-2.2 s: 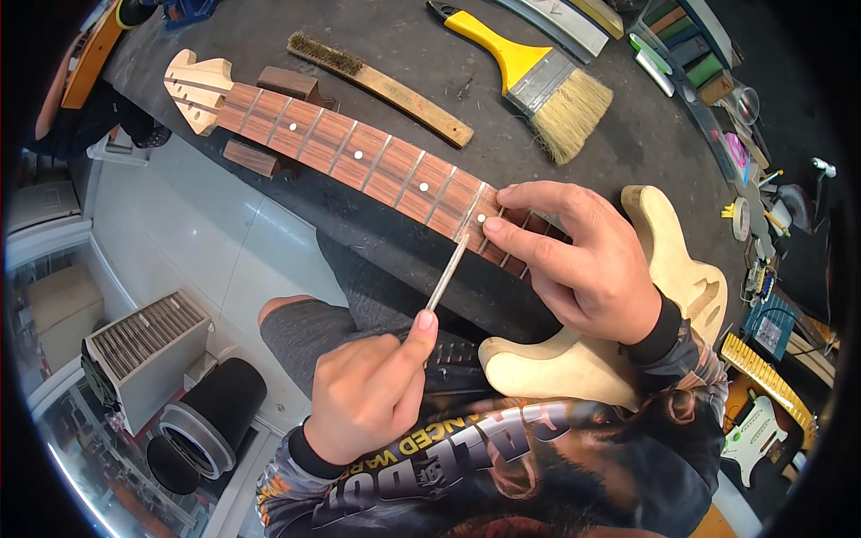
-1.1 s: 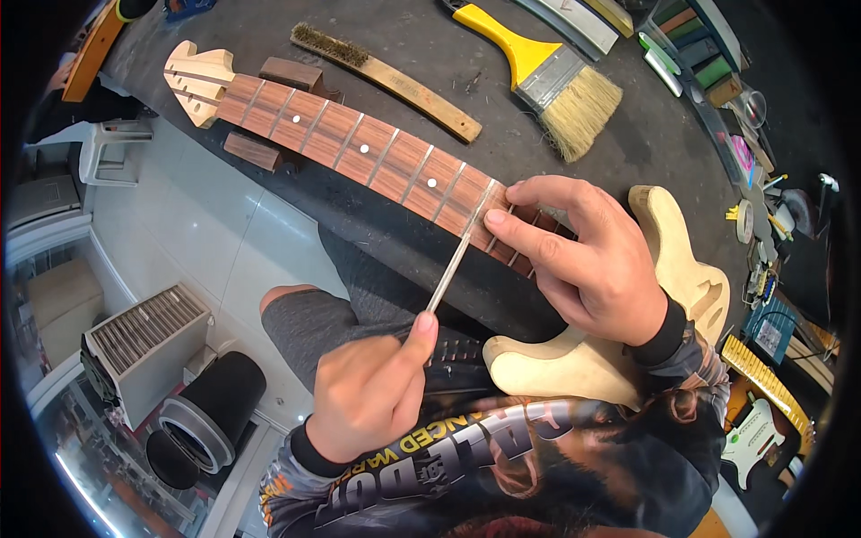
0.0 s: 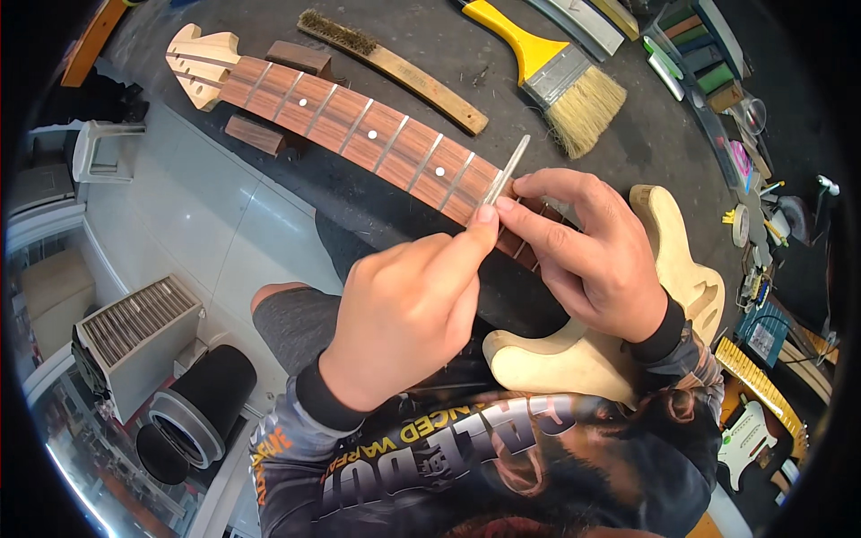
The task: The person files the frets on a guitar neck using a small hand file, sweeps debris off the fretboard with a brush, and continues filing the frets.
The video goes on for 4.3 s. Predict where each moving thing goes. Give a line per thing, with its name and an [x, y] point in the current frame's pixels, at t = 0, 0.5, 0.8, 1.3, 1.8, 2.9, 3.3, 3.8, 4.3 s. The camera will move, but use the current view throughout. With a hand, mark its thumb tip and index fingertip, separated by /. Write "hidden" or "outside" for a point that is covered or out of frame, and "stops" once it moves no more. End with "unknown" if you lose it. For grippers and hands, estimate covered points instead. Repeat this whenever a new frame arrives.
small metal hand file: [502, 179] [454, 261] [464, 248] [351, 285] [326, 274] [490, 218] stops
left hand: [448, 262]/[487, 223] [417, 324]/[447, 281] [421, 327]/[452, 276] [339, 341]/[324, 302] [322, 323]/[309, 274] [444, 288]/[455, 254] [457, 282]/[470, 256] [450, 300]/[476, 254] [445, 305]/[470, 261]
right hand: [555, 240]/[498, 203] [553, 246]/[499, 214] [556, 243]/[504, 208] [550, 238]/[522, 188] [529, 257]/[506, 185] [548, 276]/[512, 244] [544, 285]/[519, 241] [543, 278]/[516, 238] [542, 276]/[514, 239]

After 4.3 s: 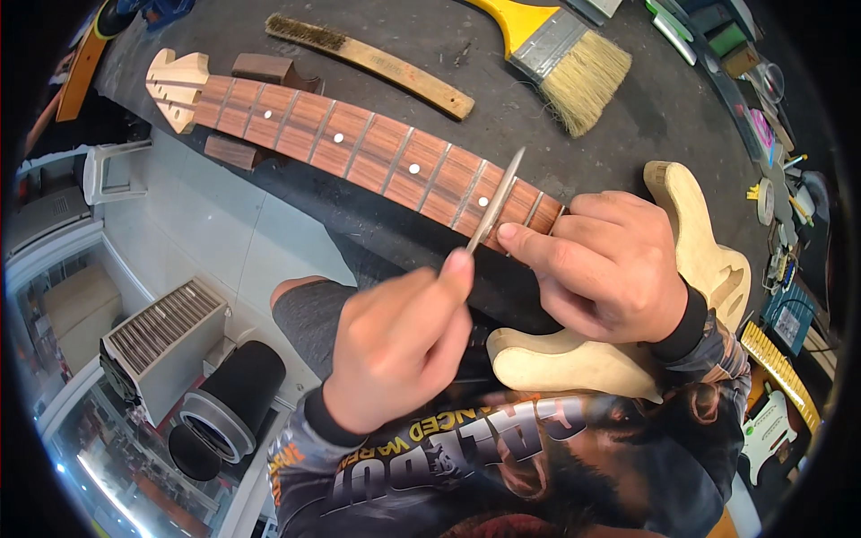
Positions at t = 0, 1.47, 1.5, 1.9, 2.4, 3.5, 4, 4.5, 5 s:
small metal hand file: [491, 210] [452, 288] [449, 286] [489, 224] [453, 278] [506, 196] [458, 272] [466, 263] [472, 253]
left hand: [446, 300]/[465, 256] [412, 342]/[431, 327] [412, 340]/[430, 326] [443, 296]/[472, 265] [415, 333]/[433, 318] [456, 291]/[481, 235] [419, 330]/[439, 300] [421, 327]/[444, 304] [433, 321]/[457, 278]
right hand: [548, 266]/[512, 229] [558, 250]/[514, 226] stops

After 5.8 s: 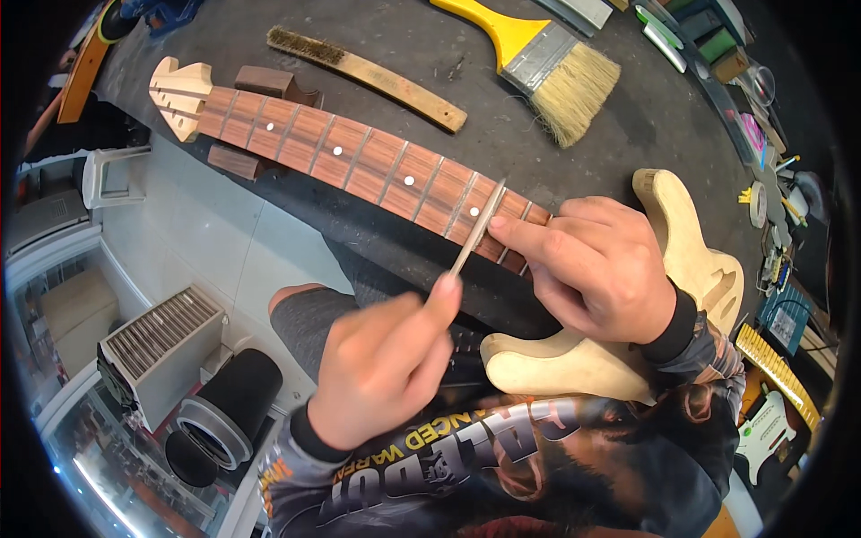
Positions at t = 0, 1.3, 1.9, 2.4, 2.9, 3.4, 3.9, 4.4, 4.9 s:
small metal hand file: [474, 238] [465, 257] [473, 249] [443, 311] [466, 258] [504, 183] [449, 289] [454, 285] [500, 201]
left hand: [436, 315]/[465, 267] [427, 333]/[451, 281] [432, 309]/[458, 280] [410, 368]/[423, 335] [432, 333]/[451, 288] [454, 269]/[490, 224] [410, 355]/[429, 322] [413, 344]/[437, 318] [451, 299]/[479, 251]
right hand: [543, 261]/[501, 224] [541, 265]/[503, 223] [554, 252]/[517, 225] [547, 255]/[516, 229] [556, 247]/[514, 225] [548, 251]/[514, 226] [559, 252]/[518, 227] stops

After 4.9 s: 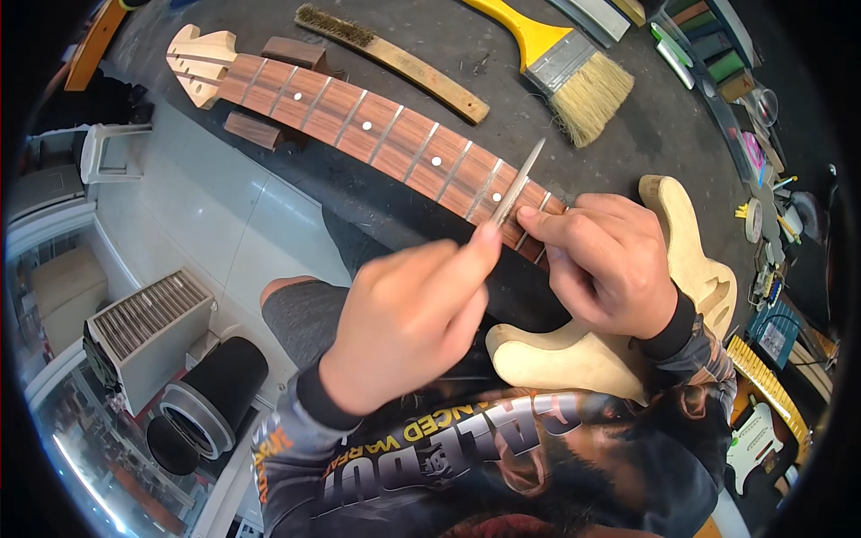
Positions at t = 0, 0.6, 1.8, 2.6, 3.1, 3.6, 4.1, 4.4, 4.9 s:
small metal hand file: [514, 192] [464, 275] [456, 253] [513, 215] [518, 204] [495, 244] [512, 213] [470, 291] [521, 200]
left hand: [458, 287]/[491, 239] [420, 328]/[445, 304] [420, 304]/[412, 276] [459, 281]/[488, 249] [460, 285]/[498, 243] [447, 306]/[485, 264] [456, 302]/[488, 255] [426, 346]/[451, 322] [475, 295]/[501, 237]
right hand: [565, 241]/[529, 216] [568, 238]/[531, 216] [558, 212]/[542, 175] [549, 248]/[532, 217] [551, 257]/[519, 225] stops

